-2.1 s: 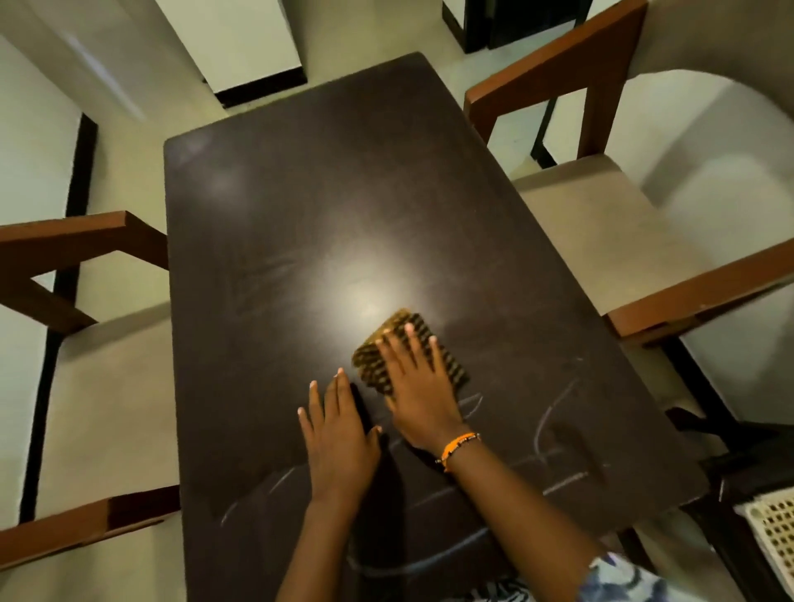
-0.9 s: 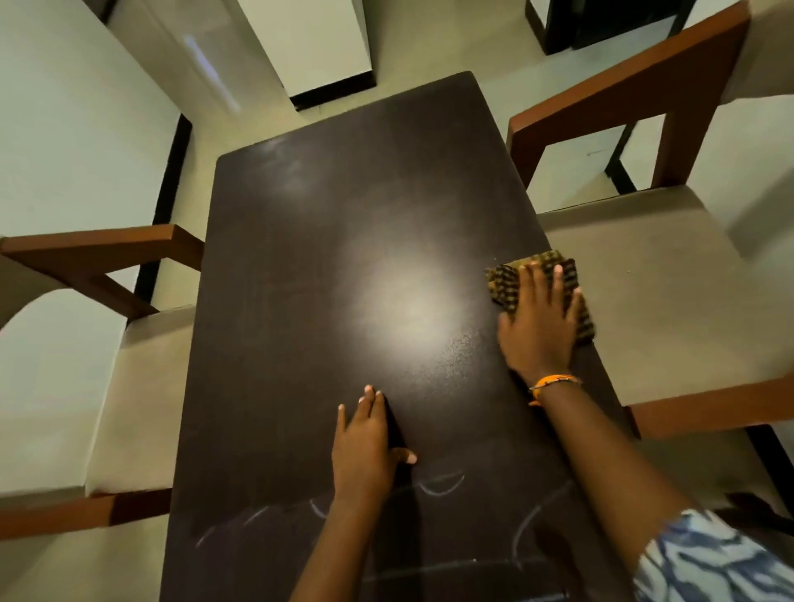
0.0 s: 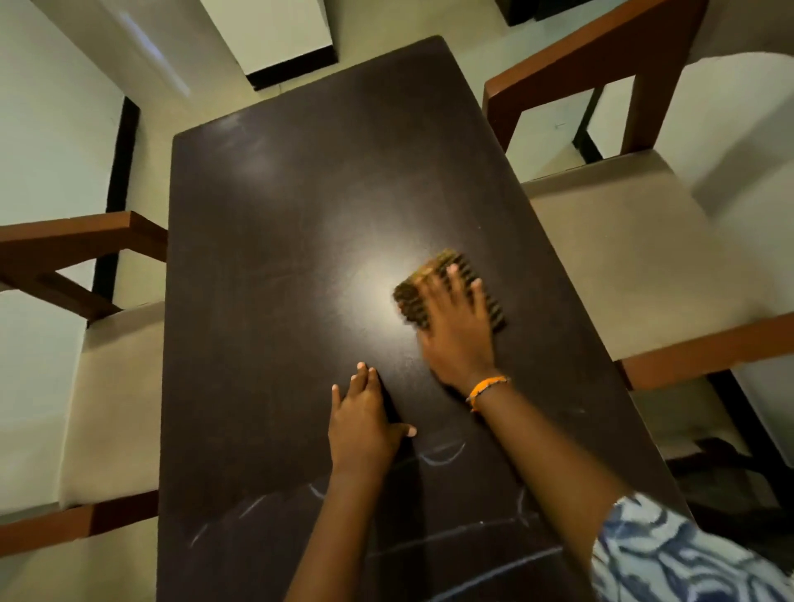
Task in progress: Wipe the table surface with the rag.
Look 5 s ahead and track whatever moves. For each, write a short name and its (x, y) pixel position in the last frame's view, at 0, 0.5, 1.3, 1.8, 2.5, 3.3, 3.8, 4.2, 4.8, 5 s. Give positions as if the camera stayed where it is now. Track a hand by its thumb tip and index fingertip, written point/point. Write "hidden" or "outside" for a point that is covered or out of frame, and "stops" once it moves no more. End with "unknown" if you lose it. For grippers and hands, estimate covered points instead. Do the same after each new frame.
yellow and black checkered rag: (447, 293) (552, 328) (561, 412) (422, 447) (286, 484) (307, 431) (171, 501) (172, 356) (340, 277) (271, 321)
left hand: (411, 417)/(367, 353) (401, 509)/(357, 432) (364, 515)/(341, 462) (205, 571)/(164, 530) (146, 595)/(159, 571) (156, 568)/(161, 555) (160, 566)/(164, 554) (154, 478)/(167, 454) (162, 467)/(176, 449) (162, 471)/(174, 449)
right hand: (422, 325)/(423, 278) (520, 354)/(534, 303) (522, 431)/(546, 381) (397, 471)/(404, 413) (275, 517)/(257, 456) (297, 456)/(292, 401) (156, 545)/(130, 495) (157, 385)/(141, 347) (320, 291)/(334, 251) (242, 334)/(265, 293)

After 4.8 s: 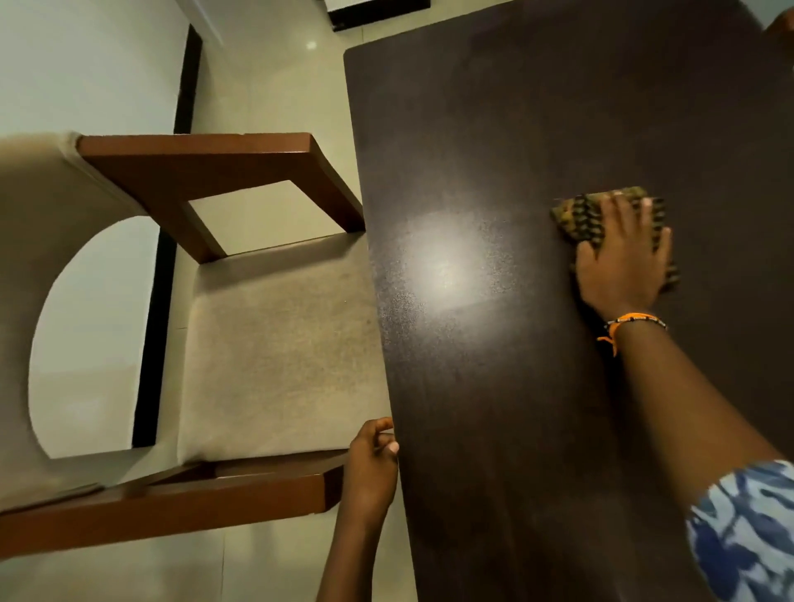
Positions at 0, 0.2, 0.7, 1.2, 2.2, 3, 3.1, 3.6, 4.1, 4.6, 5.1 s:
yellow and black checkered rag: (615, 232) (528, 277) (621, 317) (443, 463) (556, 533) outside outside outside outside outside outside
left hand: (393, 438)/(402, 418) (392, 442)/(399, 417) (397, 474)/(388, 444) (405, 554)/(407, 514) outside outside outside outside outside outside outside/(699, 583)
right hand: (581, 248)/(605, 200) (486, 290)/(521, 242) (594, 342)/(602, 282) (418, 503)/(405, 436) (530, 569)/(519, 494) outside outside/(686, 591) outside outside/(748, 584) outside outside

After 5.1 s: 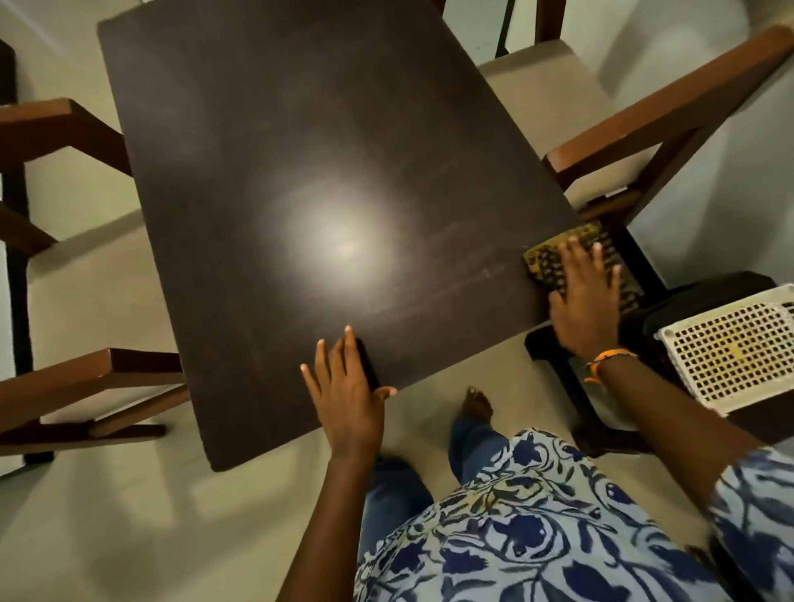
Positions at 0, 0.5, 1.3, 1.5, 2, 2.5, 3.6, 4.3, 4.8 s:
yellow and black checkered rag: (578, 268) (458, 276) (463, 222) (547, 198) (579, 251) (483, 102) (423, 151) (515, 206) (466, 307)
left hand: (395, 380)/(344, 324) (425, 374)/(367, 313) (453, 359)/(386, 304) (489, 339)/(435, 278) (491, 255)/(450, 205) (411, 187)/(372, 152) (381, 273)/(343, 237) (411, 367)/(359, 307) (414, 386)/(384, 333)
right hand: (555, 294)/(564, 244) (449, 308)/(427, 260) (455, 250)/(434, 209) (535, 227)/(530, 180) (565, 281)/(557, 233) (466, 128)/(466, 85) (403, 173)/(404, 127) (486, 226)/(500, 179) (456, 340)/(434, 290)

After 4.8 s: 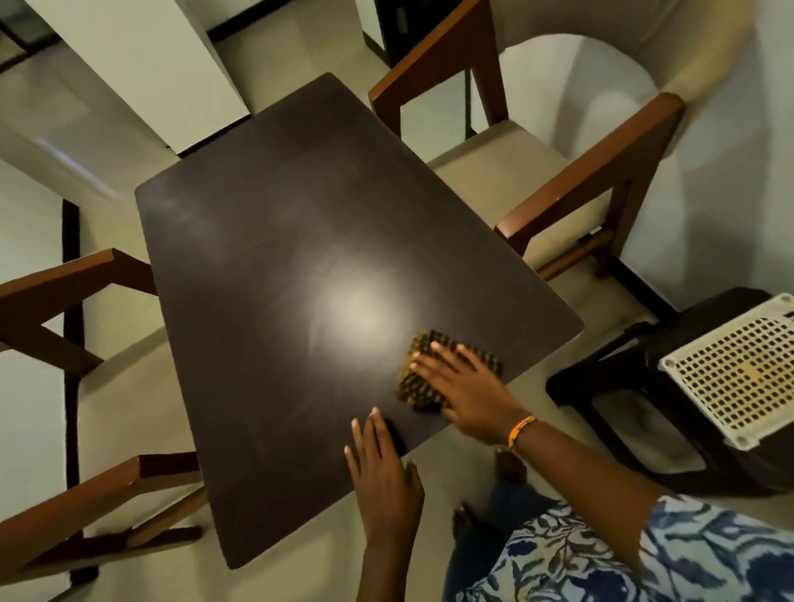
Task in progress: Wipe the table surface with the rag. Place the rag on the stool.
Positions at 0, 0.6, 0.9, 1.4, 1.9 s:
yellow and black checkered rag: (444, 370) (556, 322) (569, 332) (728, 388) (784, 353)
left hand: (406, 455)/(369, 407) (436, 448)/(435, 414) (487, 433)/(483, 395) (671, 413)/(691, 371) (743, 353)/(763, 327)
right hand: (441, 403)/(412, 358) (549, 350)/(553, 306) (578, 351)/(583, 315) (744, 374)/(717, 363) (751, 345)/(771, 349)

